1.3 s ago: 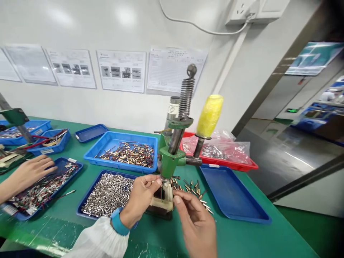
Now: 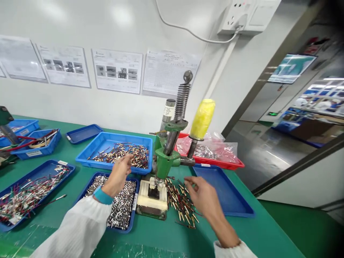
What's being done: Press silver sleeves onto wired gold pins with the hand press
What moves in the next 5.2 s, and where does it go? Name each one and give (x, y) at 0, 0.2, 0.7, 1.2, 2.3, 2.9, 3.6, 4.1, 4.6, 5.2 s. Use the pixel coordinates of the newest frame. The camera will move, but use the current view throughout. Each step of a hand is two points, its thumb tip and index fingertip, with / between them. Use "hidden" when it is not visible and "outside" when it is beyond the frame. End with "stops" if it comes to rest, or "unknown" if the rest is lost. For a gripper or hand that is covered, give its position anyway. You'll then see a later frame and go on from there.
press lever with yellow handle: (202, 119) (202, 119) (202, 119) (202, 119) (202, 119) (202, 119) (202, 119) (226, 130) (204, 117) (204, 117)
wired gold pin: hidden hidden hidden (171, 193) (152, 199) (156, 184) (157, 183) (159, 182) hidden hidden
left hand: (132, 157)/(133, 156) (129, 169)/(132, 170) (142, 183)/(139, 190) (142, 187)/(146, 193) (151, 198)/(155, 193) (161, 173)/(163, 179) (162, 177)/(162, 185) (158, 182)/(162, 180) unknown
right hand: (188, 179)/(185, 179) (184, 188)/(180, 188) (184, 188)/(180, 187) (173, 191)/(171, 191) (154, 203)/(153, 203) (182, 188)/(181, 185) (201, 109)/(211, 95) (216, 121)/(222, 107) (189, 179)/(189, 181) (184, 186)/(181, 187)

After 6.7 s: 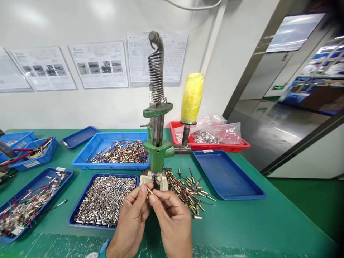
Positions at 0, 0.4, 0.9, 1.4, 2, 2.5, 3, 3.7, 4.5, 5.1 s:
wired gold pin: (150, 191) (150, 193) (151, 193) (154, 184) (154, 177) (154, 177) hidden hidden hidden hidden
wired gold pin: hidden hidden hidden hidden hidden hidden hidden (173, 181) (148, 194) (152, 193)
left hand: (148, 187)/(152, 186) (148, 187)/(152, 188) (149, 193)/(155, 188) (156, 182)/(159, 182) (156, 175)/(160, 175) (155, 176)/(159, 174) unknown
right hand: (152, 197)/(149, 194) (152, 201)/(149, 199) (153, 200)/(153, 197) (161, 196)/(159, 190) (197, 149)/(201, 140) unknown

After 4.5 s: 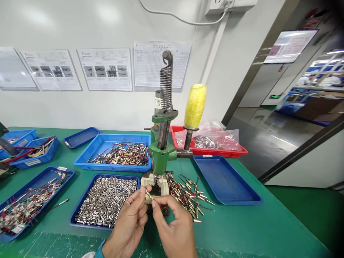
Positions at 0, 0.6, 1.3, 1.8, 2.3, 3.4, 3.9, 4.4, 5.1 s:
press lever with yellow handle: (195, 106) (195, 106) (195, 106) (216, 117) (194, 107) stops
wired gold pin: (150, 196) (155, 194) (154, 179) (156, 179) hidden hidden hidden hidden hidden
wired gold pin: hidden hidden hidden hidden hidden (177, 213) (170, 225) (169, 225) (158, 212)
left hand: (145, 187)/(148, 188) (153, 191)/(156, 188) (158, 171)/(161, 179) (158, 177)/(161, 177) (133, 154)/(132, 154) (131, 180)/(132, 189) (132, 182)/(134, 191) (133, 181)/(133, 194) (137, 189)/(143, 198)
right hand: (155, 202)/(153, 208) (155, 199)/(150, 205) (194, 174)/(194, 171) (195, 101)/(208, 79) (195, 173)/(193, 173) (178, 211)/(174, 210) (170, 225)/(165, 223) (175, 229)/(173, 241) (160, 216)/(154, 212)

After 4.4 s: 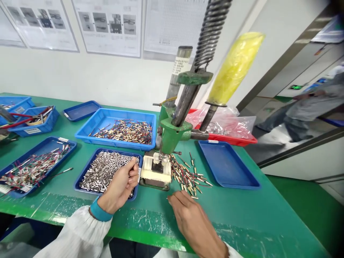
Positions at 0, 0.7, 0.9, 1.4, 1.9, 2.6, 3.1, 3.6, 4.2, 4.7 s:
press lever with yellow handle: (234, 69) (234, 69) (234, 69) (234, 69) (234, 69) (234, 69) (274, 86) (231, 72) stops
wired gold pin: (168, 199) (161, 188) (157, 180) (154, 178) (159, 170) (160, 158) (162, 159) hidden hidden hidden
wired gold pin: hidden hidden hidden hidden hidden hidden hidden hidden (186, 167) (172, 194)
left hand: (136, 158)/(135, 170) (141, 166)/(146, 174) (147, 167)/(152, 177) (151, 170)/(157, 175) (163, 166)/(164, 167) (167, 153)/(165, 161) (163, 158)/(166, 158) unknown
right hand: (174, 201)/(171, 211) (163, 191)/(157, 188) (158, 185)/(155, 179) (155, 184)/(152, 180) (166, 181)/(164, 175) (216, 151)/(213, 146) (251, 56)/outside (197, 154)/(194, 152) (189, 171)/(186, 168) (175, 198)/(168, 197)

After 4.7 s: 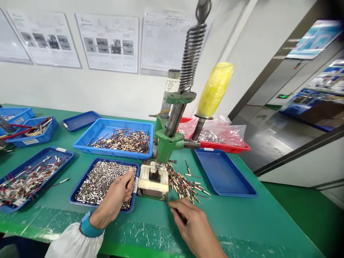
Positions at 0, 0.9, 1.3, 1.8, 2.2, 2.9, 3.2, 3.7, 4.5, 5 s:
press lever with yellow handle: (214, 90) (214, 90) (214, 90) (214, 90) (214, 90) (214, 90) (214, 90) (214, 90) (243, 104) (234, 98)
wired gold pin: (170, 205) (168, 213) (167, 202) (153, 193) (151, 197) (153, 193) (157, 190) (157, 168) stops
left hand: (136, 169)/(128, 188) (138, 178)/(140, 188) (142, 181)/(145, 192) (143, 184)/(148, 192) (151, 189)/(154, 205) (153, 193)/(157, 188) (158, 186)/(160, 184) (166, 161)/(162, 168) (159, 165)/(162, 166) (160, 166)/(161, 166)
right hand: (173, 209)/(166, 208) (174, 210)/(171, 223) (168, 206)/(165, 201) (155, 199)/(151, 193) (157, 200)/(151, 195) (158, 197)/(152, 195) (161, 196)/(156, 192) (180, 192)/(176, 190) (217, 86)/(253, 49) (222, 94)/(263, 55)

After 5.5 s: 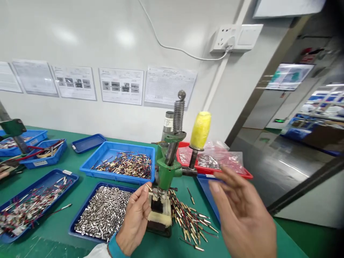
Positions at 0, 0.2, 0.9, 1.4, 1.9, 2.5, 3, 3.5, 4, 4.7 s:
press lever with yellow handle: (200, 130) (200, 130) (200, 130) (200, 130) (200, 130) (200, 130) (200, 130) (199, 128) (212, 135) (200, 127)
wired gold pin: (191, 197) (191, 197) (191, 192) (188, 206) (160, 213) (158, 213) (160, 196) (159, 192) (158, 192) hidden
left hand: (151, 188)/(151, 184) (145, 190)/(148, 188) (134, 173)/(136, 172) (144, 194)/(141, 207) (153, 204)/(158, 211) (157, 211)/(161, 210) (164, 186)/(164, 196) (161, 192)/(163, 193) (163, 190)/(163, 191) (130, 190)/(135, 186)
right hand: (210, 180)/(219, 165) (199, 207)/(202, 195) (192, 195)/(190, 194) (187, 204)/(185, 205) (163, 218)/(161, 213) (160, 220)/(158, 216) (185, 212)/(182, 208) (193, 126)/(205, 108) (210, 147)/(235, 122) (175, 193)/(172, 193)

